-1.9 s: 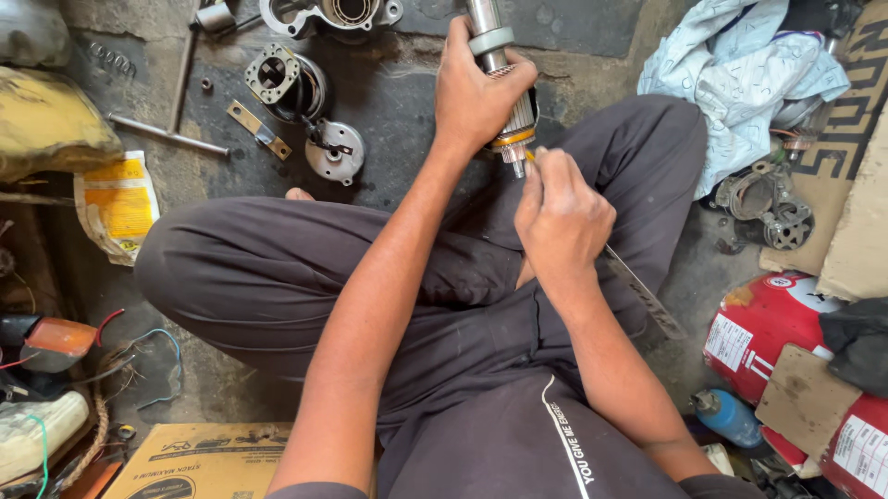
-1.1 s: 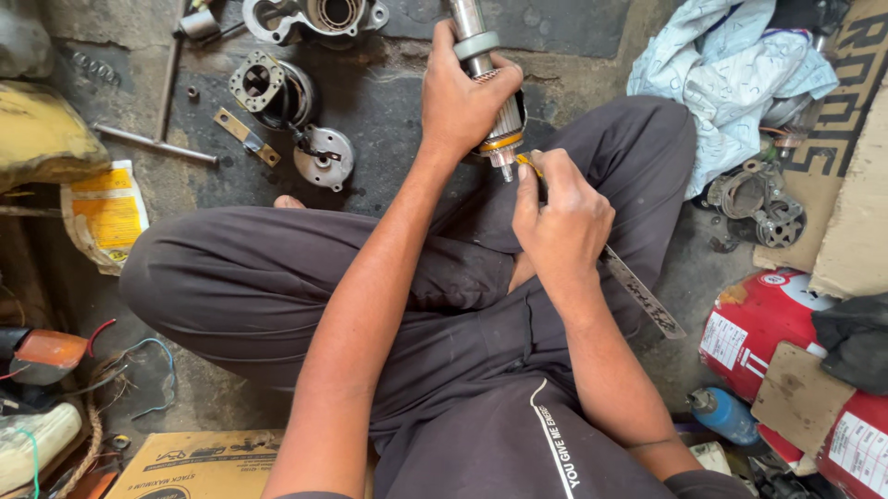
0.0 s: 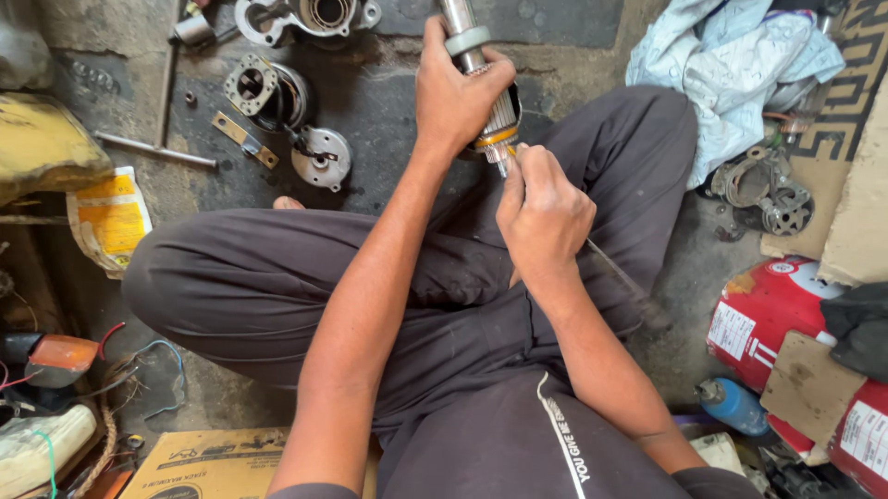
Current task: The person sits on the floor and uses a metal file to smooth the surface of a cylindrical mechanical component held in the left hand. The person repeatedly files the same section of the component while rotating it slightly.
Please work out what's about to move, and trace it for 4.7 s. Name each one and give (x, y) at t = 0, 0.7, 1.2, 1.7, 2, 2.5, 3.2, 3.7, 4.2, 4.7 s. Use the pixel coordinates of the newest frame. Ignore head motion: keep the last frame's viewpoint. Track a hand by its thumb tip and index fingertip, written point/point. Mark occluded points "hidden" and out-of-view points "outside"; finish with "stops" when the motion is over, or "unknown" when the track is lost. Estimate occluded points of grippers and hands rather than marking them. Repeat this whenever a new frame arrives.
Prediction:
thin metal file blade with yellow tip: (595, 251) (598, 259) (591, 254) (578, 267) (639, 276) (638, 253) (533, 280) (543, 290) (545, 290) (533, 287)
left hand: (503, 63)/(467, 39) (498, 54)/(464, 32) (497, 60)/(464, 38) (502, 42)/(467, 19) (504, 58)/(465, 29) (506, 49)/(469, 24) (512, 64)/(468, 2) (513, 64)/(469, 3) (511, 67)/(472, 5) (509, 71)/(484, 34)
right hand: (516, 164)/(524, 162) (514, 163)/(520, 161) (513, 169)/(520, 167) (496, 180)/(509, 181) (563, 168)/(575, 164) (557, 162)/(568, 154) (513, 168)/(526, 164) (504, 170)/(517, 173) (503, 172)/(516, 173) (503, 164)/(514, 167)

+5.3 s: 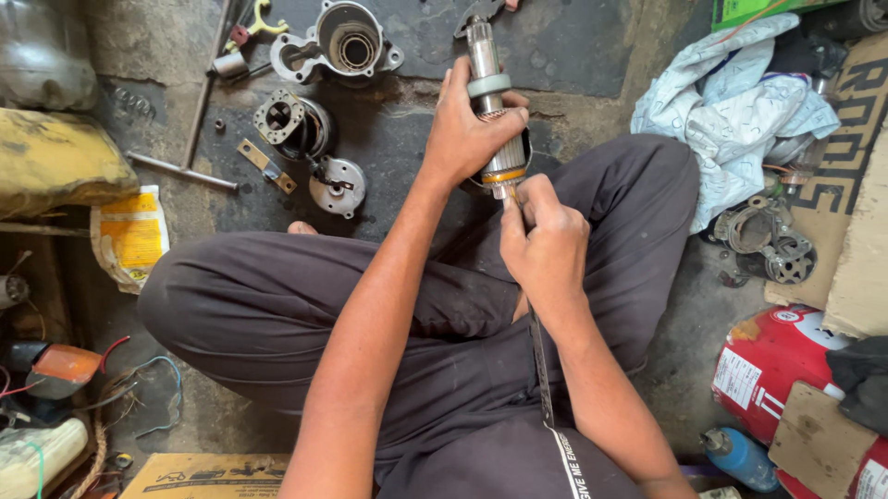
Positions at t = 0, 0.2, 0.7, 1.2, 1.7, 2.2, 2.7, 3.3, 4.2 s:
thin metal file blade with yellow tip: (534, 322) (539, 326) (575, 354) (545, 325) (546, 327) (544, 330) (538, 322) (531, 323) (537, 333)
left hand: (522, 113)/(495, 68) (516, 112)/(491, 71) (518, 117)/(490, 78) (518, 111)/(494, 65) (517, 114)/(494, 66) (519, 112)/(495, 63) (521, 109)/(495, 75) (519, 104)/(493, 68) (520, 119)/(491, 90)
right hand: (511, 199)/(524, 205) (512, 206)/(522, 209) (542, 240)/(553, 245) (509, 210)/(522, 215) (510, 209)/(522, 214) (509, 207)/(521, 213) (511, 199)/(524, 205) (509, 201)/(520, 207) (511, 223)/(522, 221)

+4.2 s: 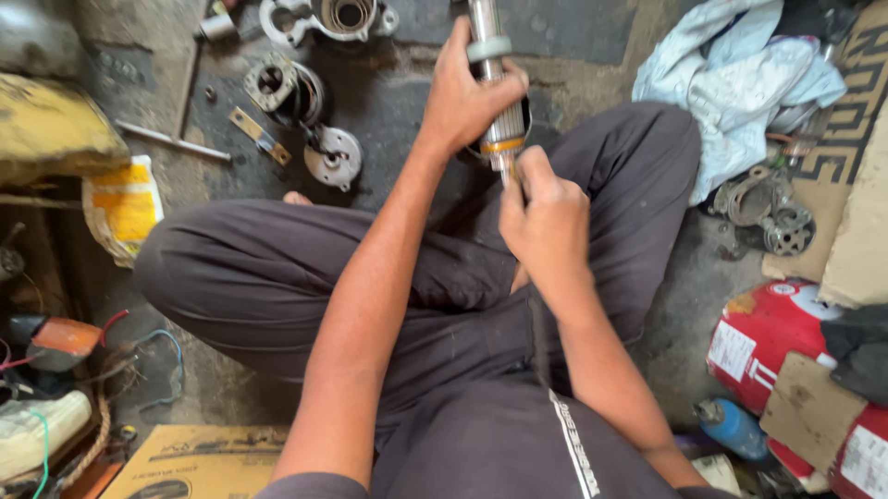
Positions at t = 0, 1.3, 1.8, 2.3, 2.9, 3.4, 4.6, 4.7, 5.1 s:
cylindrical metal motor armature: (495, 83) (495, 73) stops
left hand: (518, 79)/(488, 48) (516, 65)/outside (523, 61)/(461, 2) (523, 60)/(456, 4) (528, 55)/outside (528, 58)/outside (524, 56)/outside (525, 62)/outside (524, 57)/outside
right hand: (509, 186)/(520, 183) (511, 175)/(519, 179) (509, 176)/(517, 177) (508, 178)/(517, 177) (502, 166)/(509, 163) (503, 171)/(507, 165) (504, 164)/(512, 163) stops

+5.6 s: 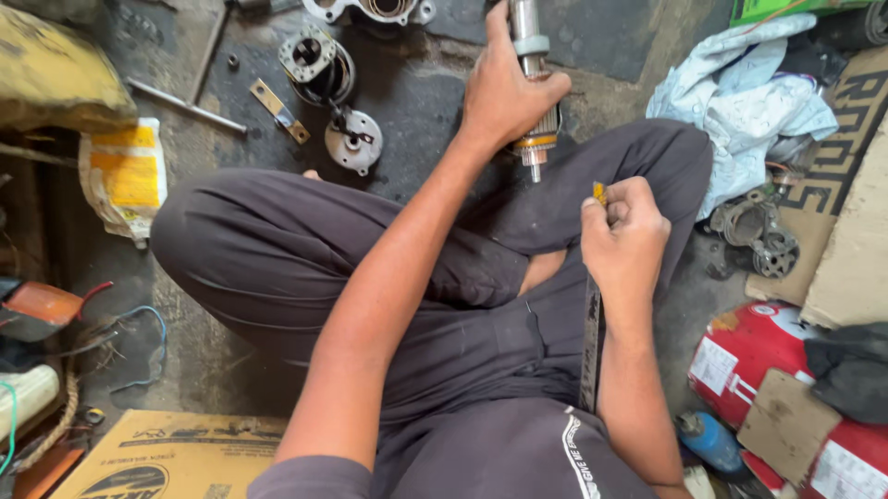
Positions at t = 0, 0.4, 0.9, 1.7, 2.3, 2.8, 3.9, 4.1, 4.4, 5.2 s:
thin metal file blade with yellow tip: (592, 305) (565, 304) (557, 296) (551, 287) (586, 325) (564, 291) (563, 293) (555, 283) stops
left hand: (555, 78)/(502, 1) (559, 72)/outside (560, 75)/(509, 15) (563, 68)/(507, 3) (563, 71)/(508, 11) (558, 72)/(515, 37) (559, 74)/(520, 49) (562, 76)/(522, 53) (563, 72)/(518, 43) (566, 71)/(515, 37)
right hand: (591, 199)/(601, 207) (540, 175)/(551, 183) (539, 176)/(551, 185) (534, 162)/(543, 172) (552, 193)/(563, 198) (540, 173)/(551, 185) (541, 171)/(556, 184) (538, 167)/(550, 175) (542, 175)/(552, 181) (541, 166)/(553, 174)

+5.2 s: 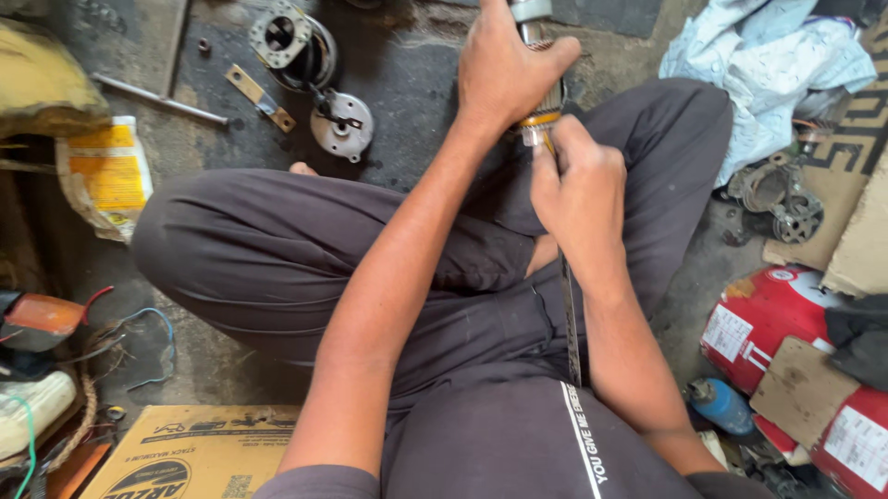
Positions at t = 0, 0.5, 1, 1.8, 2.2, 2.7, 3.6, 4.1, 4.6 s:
thin metal file blade with yellow tip: (566, 274) (572, 287) (583, 281) (569, 311) (569, 302) stops
left hand: (570, 34)/outside (568, 34)/outside (562, 38)/(516, 13) (561, 35)/(518, 10) (560, 32)/outside (560, 28)/outside (562, 28)/outside (558, 29)/outside (555, 28)/outside
right hand: (545, 147)/(558, 155) (539, 160)/(549, 159) (577, 167)/(583, 159) (548, 159)/(551, 150) (548, 154)/(552, 152) (547, 155)/(550, 149) (550, 157)/(551, 143) (549, 157)/(554, 149) (547, 150)/(550, 144)

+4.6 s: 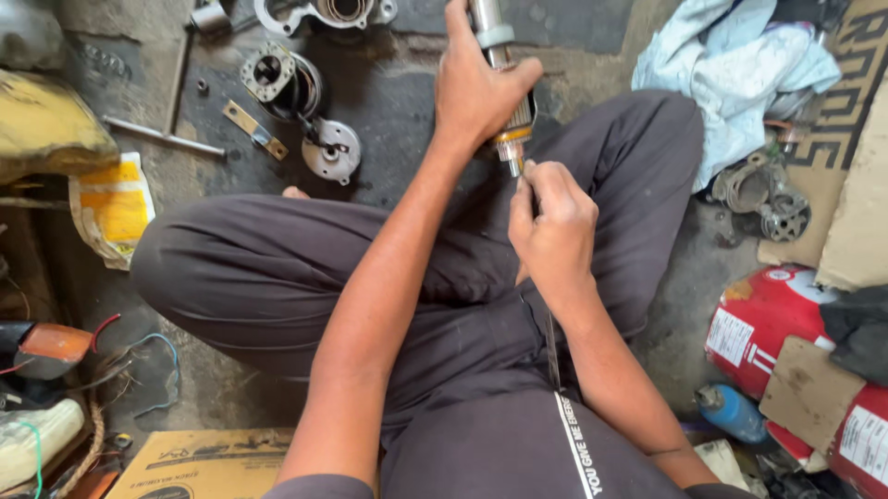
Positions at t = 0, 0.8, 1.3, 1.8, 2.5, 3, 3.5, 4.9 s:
left hand: (524, 55)/outside (529, 51)/outside (527, 57)/(473, 19) (527, 62)/(474, 17) (526, 63)/(475, 18) (529, 59)/(471, 8) (527, 57)/outside (523, 62)/outside
right hand: (521, 168)/(522, 162) (521, 164)/(525, 158) (522, 180)/(528, 179) (530, 181)/(537, 172) (520, 176)/(527, 180) (521, 168)/(528, 170) (519, 173)/(528, 176) (519, 166)/(528, 167)

